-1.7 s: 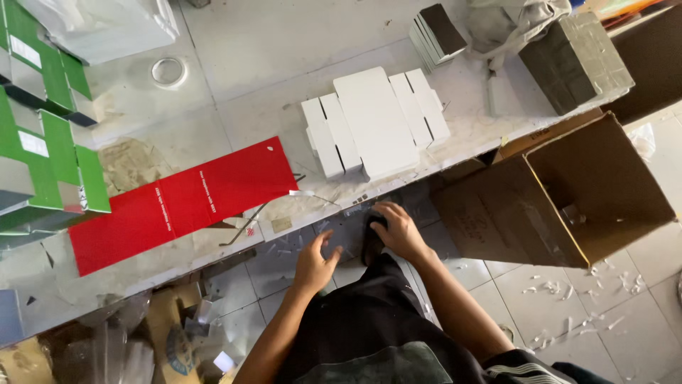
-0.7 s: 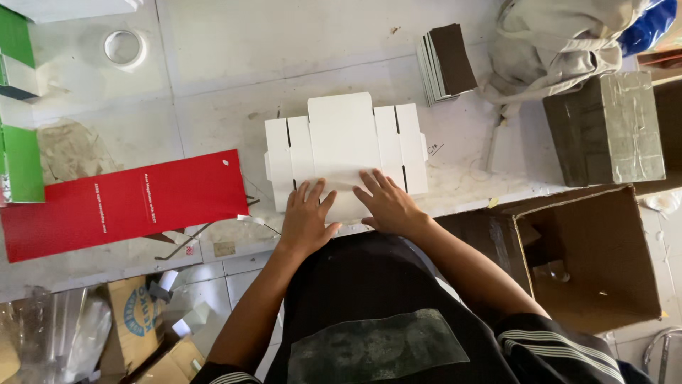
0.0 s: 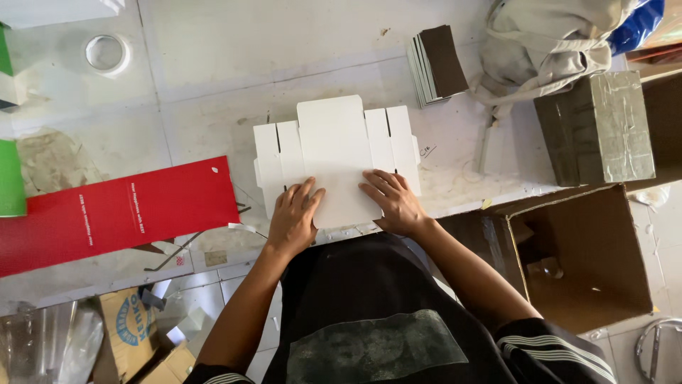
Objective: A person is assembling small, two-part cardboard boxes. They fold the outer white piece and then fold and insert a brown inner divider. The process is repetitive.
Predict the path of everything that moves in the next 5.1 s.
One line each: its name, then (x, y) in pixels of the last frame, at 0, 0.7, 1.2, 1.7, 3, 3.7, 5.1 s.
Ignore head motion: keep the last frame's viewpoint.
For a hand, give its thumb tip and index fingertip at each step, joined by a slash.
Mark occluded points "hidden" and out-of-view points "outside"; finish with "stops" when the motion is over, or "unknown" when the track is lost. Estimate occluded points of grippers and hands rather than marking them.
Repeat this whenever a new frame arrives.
white and dark brown cardboard box blank: (336, 162) (337, 162) (337, 157) (337, 153) (338, 153) (335, 150) (336, 146)
left hand: (308, 214)/(322, 191) (309, 200)/(322, 181) (320, 173)/(314, 159) (343, 195)/(331, 176) (328, 202)/(333, 195) (328, 197)/(331, 183) (326, 176)/(331, 167)
right hand: (368, 216)/(362, 187) (373, 187)/(364, 177) (362, 163)/(379, 136) (344, 175)/(383, 122) (365, 196)/(355, 187) (345, 185)/(369, 132) (352, 170)/(349, 165)

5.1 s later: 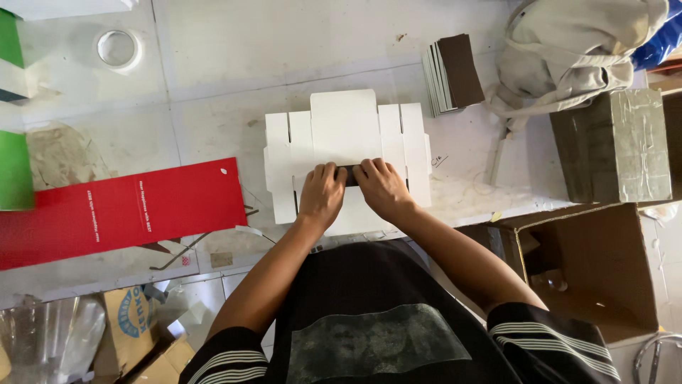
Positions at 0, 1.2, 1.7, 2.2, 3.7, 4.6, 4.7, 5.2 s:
white and dark brown cardboard box blank: (347, 153) (337, 155) (336, 155) (327, 155) (332, 142) (336, 159) (343, 162) (350, 159)
left hand: (336, 182)/(342, 174) (317, 185)/(323, 188) (315, 192)/(322, 189) (306, 183)/(313, 181) (275, 197)/(277, 185) (304, 206)/(304, 197) (300, 209)/(304, 197) (290, 191)/(281, 162)
right hand: (362, 177)/(360, 172) (388, 200)/(377, 181) (382, 175)/(380, 155) (405, 205)/(397, 177) (456, 162)/(448, 133) (323, 204)/(310, 197) (318, 205)/(313, 200) (321, 186)/(311, 169)

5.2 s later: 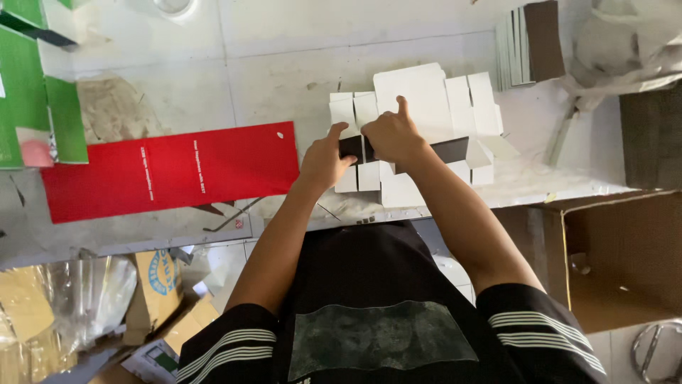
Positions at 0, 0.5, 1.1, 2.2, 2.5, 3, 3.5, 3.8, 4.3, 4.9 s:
white and dark brown cardboard box blank: (418, 128) (434, 98) (467, 112) (439, 109) (423, 131) (419, 131) (414, 138) (414, 129) stops
left hand: (354, 158)/(346, 127) (354, 154)/(309, 129) (365, 129)/(355, 117) (356, 133)/(352, 131) (349, 158)/(337, 143) (384, 182)/(397, 140) (382, 168)/(395, 156) (393, 142)/(369, 112) (410, 170)/(408, 148) (395, 155)/(378, 117)
right hand: (381, 155)/(371, 137) (406, 121)/(403, 113) (582, 81)/(590, 64) (557, 104)/(599, 58) (430, 211)/(420, 145) (439, 181)/(418, 152) (445, 167)/(436, 149) (438, 140)/(452, 118) (422, 167)/(414, 147) (457, 150)/(467, 122)

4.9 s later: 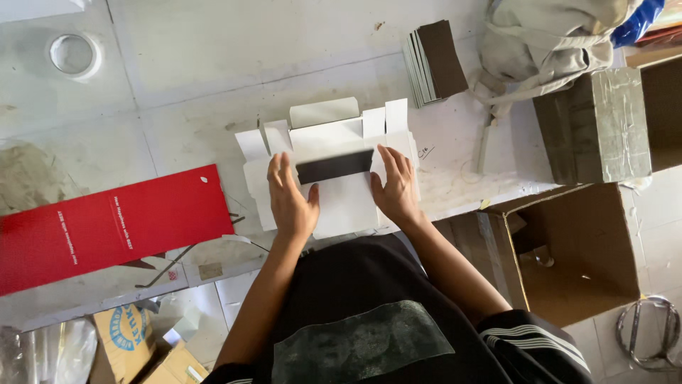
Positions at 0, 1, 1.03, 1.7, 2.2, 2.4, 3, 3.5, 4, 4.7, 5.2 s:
white and dark brown cardboard box blank: (330, 156) (319, 162) (318, 161) (315, 164) (322, 170) (326, 173) (329, 166) (320, 141) (312, 138) (328, 137) (325, 141)
left hand: (315, 187)/(285, 155) (300, 190)/(302, 188) (299, 189)/(301, 186) (289, 210)/(298, 188) (286, 223)/(290, 198) (285, 210)/(289, 190) (266, 227)/(270, 193) (238, 185)/(200, 165) (318, 169)/(292, 150) (313, 183)/(298, 166) (340, 199)/(332, 159)
right hand: (376, 174)/(379, 147) (369, 190)/(379, 146) (375, 199)/(381, 149) (387, 163)/(382, 161) (398, 169)/(394, 167) (399, 175)/(395, 172) (403, 170)/(397, 165) (394, 165)/(398, 161) (338, 232)/(336, 213) (358, 221)/(333, 192) (350, 200)/(339, 196)

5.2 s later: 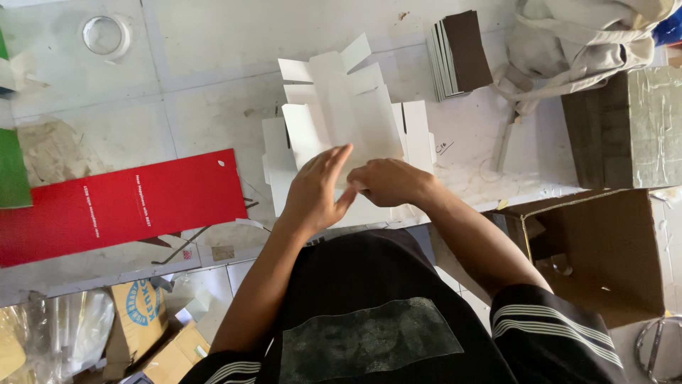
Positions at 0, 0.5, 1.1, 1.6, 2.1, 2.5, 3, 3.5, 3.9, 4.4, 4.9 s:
white and dark brown cardboard box blank: (343, 128) (339, 130) (337, 130) (354, 137) (352, 129) (354, 127) (353, 130) (350, 127) (352, 121) (340, 123) (347, 129)
left hand: (355, 187)/(349, 146) (361, 223)/(342, 181) (306, 170)/(309, 166) (348, 190)/(352, 186) (345, 164)/(344, 161) (341, 189)/(349, 169) (343, 173)/(350, 157) (340, 157)/(345, 156) (338, 150)/(344, 144) (340, 145)/(345, 147) (318, 165)/(362, 147)
right hand: (365, 190)/(354, 185) (381, 209)/(357, 183) (416, 209)/(390, 172) (378, 187)/(370, 180) (378, 163)/(377, 138) (379, 182)/(367, 171) (369, 172)/(366, 151) (373, 151)/(369, 150) (374, 144)/(368, 131) (385, 150)/(385, 130) (393, 189)/(376, 183)

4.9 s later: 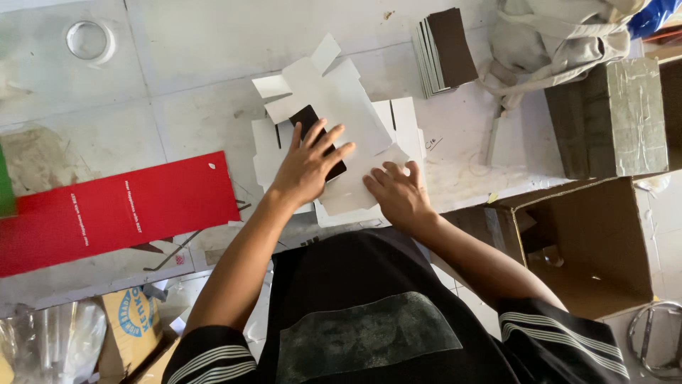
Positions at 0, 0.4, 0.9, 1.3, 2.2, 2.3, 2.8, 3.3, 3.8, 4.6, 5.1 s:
left hand: (308, 164)/(351, 145) (285, 172)/(295, 166) (344, 200)/(349, 192) (329, 198)/(341, 185) (335, 205)/(338, 189) (322, 189)/(324, 176) (336, 185)/(337, 176) (326, 169)/(333, 168) (349, 195)/(355, 176) (312, 181)/(270, 169) (313, 195)/(271, 176)
right hand: (383, 186)/(366, 181) (366, 204)/(349, 180) (355, 188)/(356, 170) (357, 183)/(359, 155) (359, 186)/(350, 157) (358, 187)/(345, 173) (352, 180)/(344, 173) (358, 167)/(361, 154) (378, 186)/(382, 156) (366, 187)/(367, 165) (344, 201)/(329, 182)

